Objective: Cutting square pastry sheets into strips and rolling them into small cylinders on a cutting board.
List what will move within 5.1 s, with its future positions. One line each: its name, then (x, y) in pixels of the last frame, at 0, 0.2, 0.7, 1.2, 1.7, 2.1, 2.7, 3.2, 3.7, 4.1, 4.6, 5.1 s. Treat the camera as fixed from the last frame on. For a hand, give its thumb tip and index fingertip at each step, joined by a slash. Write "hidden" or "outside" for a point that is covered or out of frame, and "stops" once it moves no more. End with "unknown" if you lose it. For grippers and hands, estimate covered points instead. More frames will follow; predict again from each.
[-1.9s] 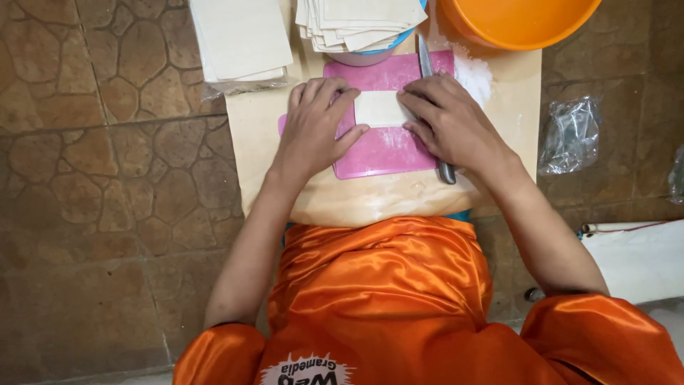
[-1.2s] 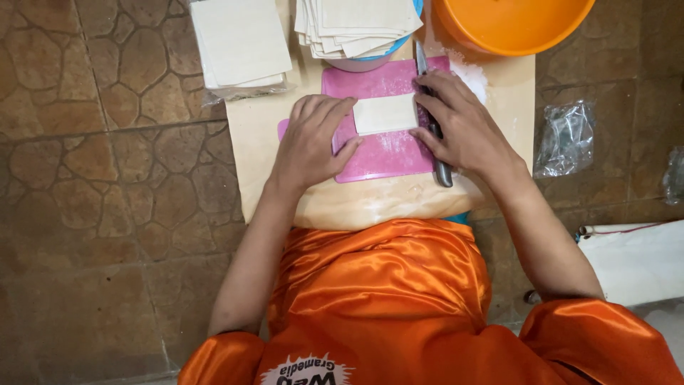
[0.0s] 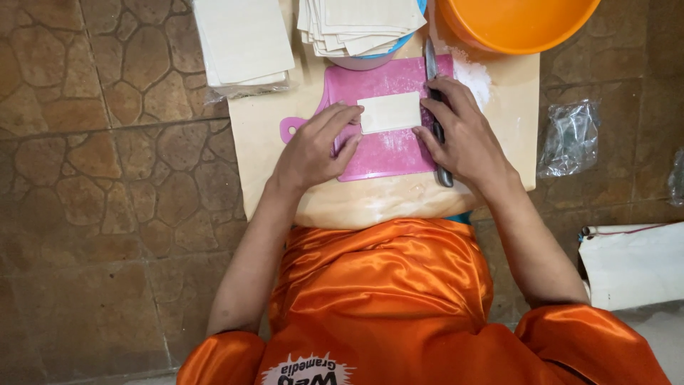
black-handled kitchen knife: (437, 113) (437, 112) (438, 126) (403, 148) stops
left hand: (357, 140)/(362, 114) (368, 139)/(369, 99) (369, 132)/(373, 120) (369, 132)/(374, 119) (369, 133)/(373, 118) (368, 132)/(374, 118) (369, 131)/(374, 119) (368, 131)/(374, 117) (369, 131)/(377, 117) (371, 130)/(377, 116) (370, 131)/(378, 117) (375, 132)/(383, 116)
right hand: (414, 126)/(422, 101) (428, 136)/(450, 97) (433, 169)/(439, 125) (405, 199)/(407, 149) stops

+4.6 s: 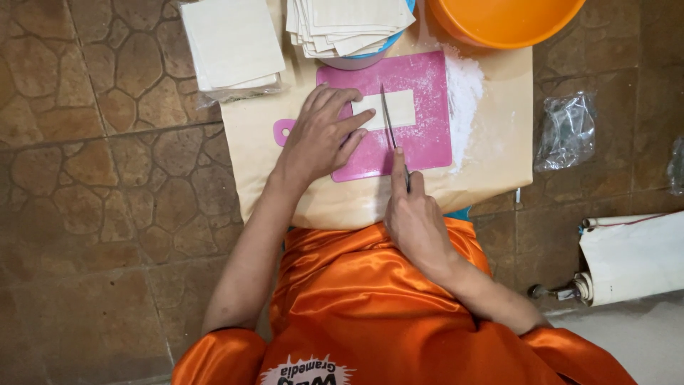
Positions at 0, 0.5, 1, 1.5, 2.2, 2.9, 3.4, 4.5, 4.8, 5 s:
black-handled kitchen knife: (394, 150) (395, 148) (394, 152) (394, 154) (396, 167) (416, 183) (425, 98) (442, 90) (441, 104) (441, 104)
stacked rectangular pastry strips: (384, 109) (385, 109) (383, 110) (385, 109) (384, 109) (386, 109) (390, 111) (405, 107) stops
left hand: (364, 131)/(372, 117) (369, 132)/(377, 116) (371, 130)/(380, 120) (369, 129)/(378, 119) (369, 130)/(378, 119) (365, 131)/(375, 92) (371, 130)/(370, 93) (404, 116)/(399, 77) (394, 118)/(398, 73) (393, 121)/(398, 77)
right hand: (400, 203)/(397, 150) (400, 203)/(399, 150) (400, 209)/(399, 156) (398, 209)/(399, 158) (397, 225)/(400, 171) (428, 243)/(424, 179) (429, 156)/(429, 104) (427, 118)/(423, 80) (409, 109)/(418, 89) (405, 111)/(414, 86)

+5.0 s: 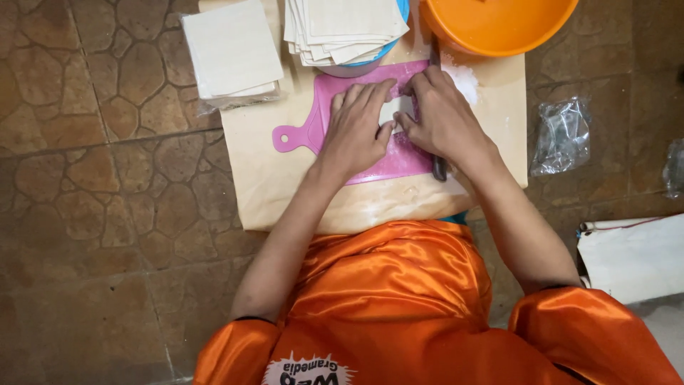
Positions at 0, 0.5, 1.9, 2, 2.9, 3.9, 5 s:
stacked rectangular pastry strips: (397, 111) (398, 115) (394, 106) (391, 104) hidden outside outside
square pastry sheet: hidden (342, 4) (342, 4) (342, 4) (342, 4) (342, 4) (380, 116)
left hand: (389, 126)/(394, 83) (386, 132)/(399, 78) (375, 123)/(390, 88) (373, 118)/(386, 85) (366, 118)/(377, 108) (363, 113)/(373, 105) (360, 124)/(348, 94)
right hand: (401, 116)/(409, 92) (403, 118)/(409, 101) (395, 115)/(393, 101) (392, 113)/(388, 99) outside (395, 26)/(378, 2) (405, 146)/(402, 142)

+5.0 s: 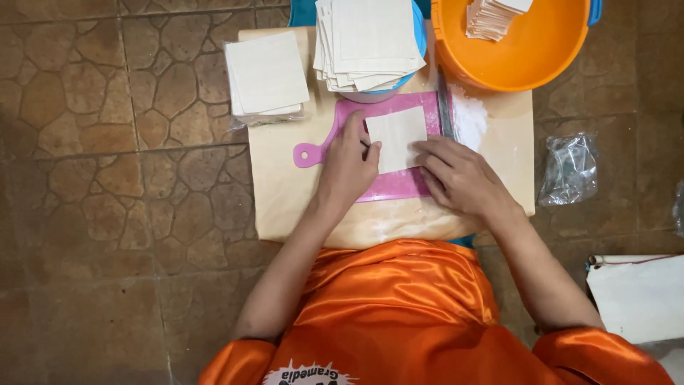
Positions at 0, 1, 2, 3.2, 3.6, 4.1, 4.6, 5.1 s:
black-handled kitchen knife: (446, 123) (410, 161) (405, 156) (405, 178) (407, 177) (408, 182) (408, 187) (408, 193)
left hand: (377, 146)/(368, 118) (378, 173)/(377, 133) (384, 170)/(391, 133) (385, 170)/(391, 131) (385, 170)/(390, 133) (386, 170)/(391, 133) (385, 170)/(392, 132) (385, 167)/(398, 129)
right hand: (418, 168)/(416, 164) (413, 208)/(411, 160) (408, 201)/(408, 157) (410, 227)/(410, 181) (413, 225)/(410, 181) (411, 232)/(412, 185) (413, 239)/(413, 190) (411, 248)/(411, 200)

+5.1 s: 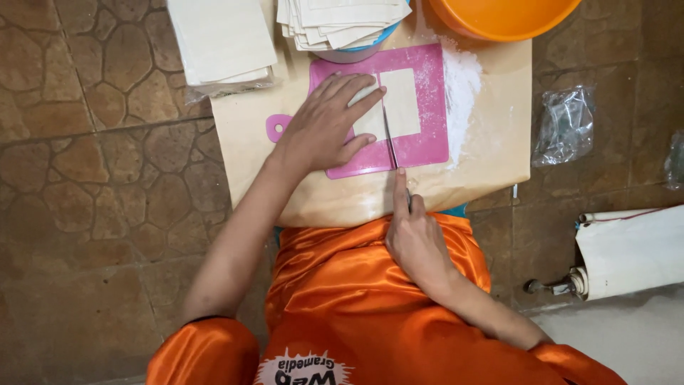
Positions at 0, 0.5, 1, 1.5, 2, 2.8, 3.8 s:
black-handled kitchen knife: (397, 167) (398, 177) (428, 174) (413, 151) (433, 106) (436, 104) (441, 102)
square pastry sheet: (386, 105) (387, 106) (387, 105) (385, 106) (384, 107) (404, 105) (410, 121)
left hand: (370, 138)/(383, 94) (370, 135)/(387, 102) (377, 144)/(384, 93) (374, 145)/(375, 85) (369, 128)/(361, 65) (402, 90)/(401, 75) (396, 115)/(406, 94)
right hand: (402, 224)/(400, 173) (402, 235)/(403, 184) (435, 244)/(435, 169) (423, 209)/(421, 149) (422, 173)/(440, 109) (433, 158)/(445, 105) (413, 135)/(428, 116)

